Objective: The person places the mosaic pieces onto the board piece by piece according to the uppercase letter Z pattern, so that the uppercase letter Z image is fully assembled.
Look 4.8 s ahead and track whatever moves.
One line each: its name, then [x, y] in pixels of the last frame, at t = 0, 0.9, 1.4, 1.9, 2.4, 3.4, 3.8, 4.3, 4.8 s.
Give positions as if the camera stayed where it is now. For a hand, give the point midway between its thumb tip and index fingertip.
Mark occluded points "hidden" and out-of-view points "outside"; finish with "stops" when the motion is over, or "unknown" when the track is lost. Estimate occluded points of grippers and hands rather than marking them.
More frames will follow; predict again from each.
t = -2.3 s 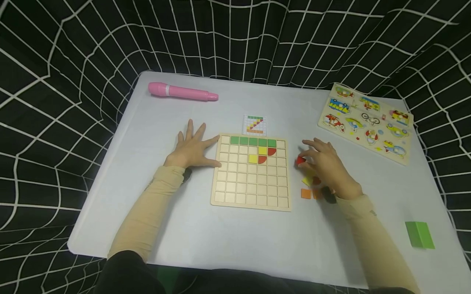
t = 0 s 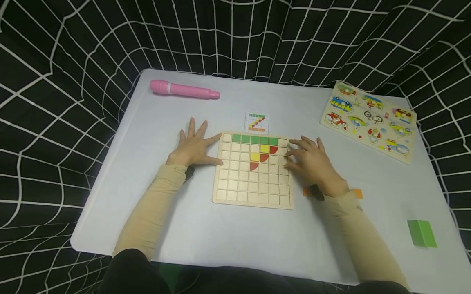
yellow square tile: hidden [312, 167] [310, 163] [278, 158] [250, 163] [244, 165] stops
right hand: [292, 161] [320, 171] [316, 166] [286, 160] [257, 165] [268, 161] [300, 163] [324, 177] [323, 179]

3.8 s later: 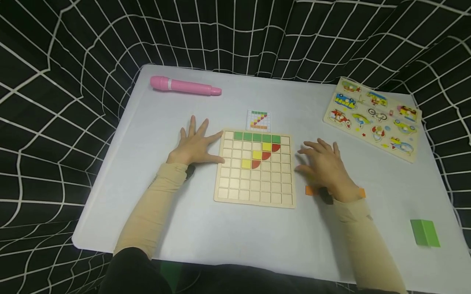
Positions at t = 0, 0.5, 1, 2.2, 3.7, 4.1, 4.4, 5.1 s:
red quarter-circle tile: [323, 178] [323, 178] [322, 176] [267, 167] [245, 173] stops
right hand: [302, 162] [326, 176] [325, 178] [271, 169] [251, 174] [274, 166] [297, 168] [319, 180]

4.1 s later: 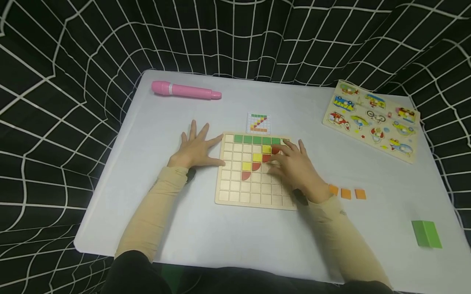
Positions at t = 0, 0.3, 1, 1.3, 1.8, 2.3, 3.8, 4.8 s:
yellow square tile: [312, 178] [312, 178] [312, 177] [307, 171] [278, 167] [248, 171] [236, 175] [235, 175]
right hand: [274, 168] [297, 170] [319, 181] [314, 175] [284, 169] [254, 173] [245, 175] [312, 187]

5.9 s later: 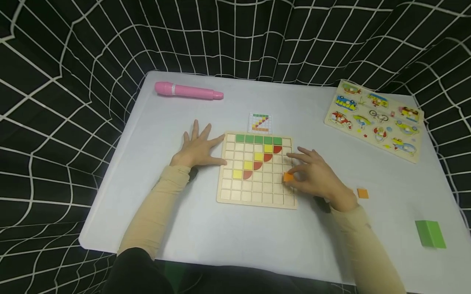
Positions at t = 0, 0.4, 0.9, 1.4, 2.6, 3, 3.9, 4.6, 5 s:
orange square tile: [288, 177] [255, 182] [238, 184] stops
orange square tile: [324, 191] [324, 191] [324, 191] [324, 191] [324, 191] [324, 188] [265, 179] [248, 184] [247, 184]
right hand: [292, 181] [260, 185] [245, 186] [243, 185] [326, 192] [331, 191] [271, 182] [253, 187] [267, 182]

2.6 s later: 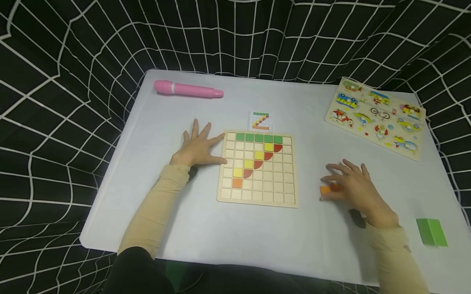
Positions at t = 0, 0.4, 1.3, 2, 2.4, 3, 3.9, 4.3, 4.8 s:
orange square tile: [325, 190] [325, 187] [266, 178] [248, 183] stops
orange square tile: [335, 188] [335, 188] [335, 188] [335, 188] [335, 188] [335, 187] [335, 186] [322, 173] [284, 172]
right hand: [327, 190] [332, 190] [271, 181] [254, 186] [268, 181] [322, 178] [342, 188] [330, 176] [292, 175]

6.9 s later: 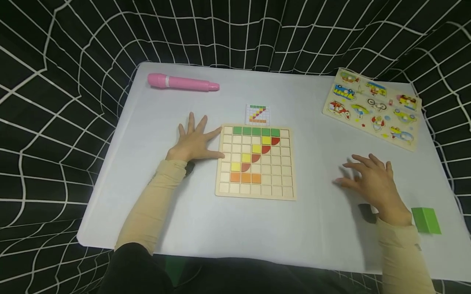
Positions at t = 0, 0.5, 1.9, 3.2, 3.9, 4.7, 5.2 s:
orange square tile: [345, 183] [345, 183] [268, 177] stops
orange square tile: [359, 183] [359, 183] [359, 183] hidden [360, 183] [318, 167] [283, 174]
right hand: [345, 175] [351, 184] [274, 179] [355, 173] [369, 186] [327, 169] [292, 176]

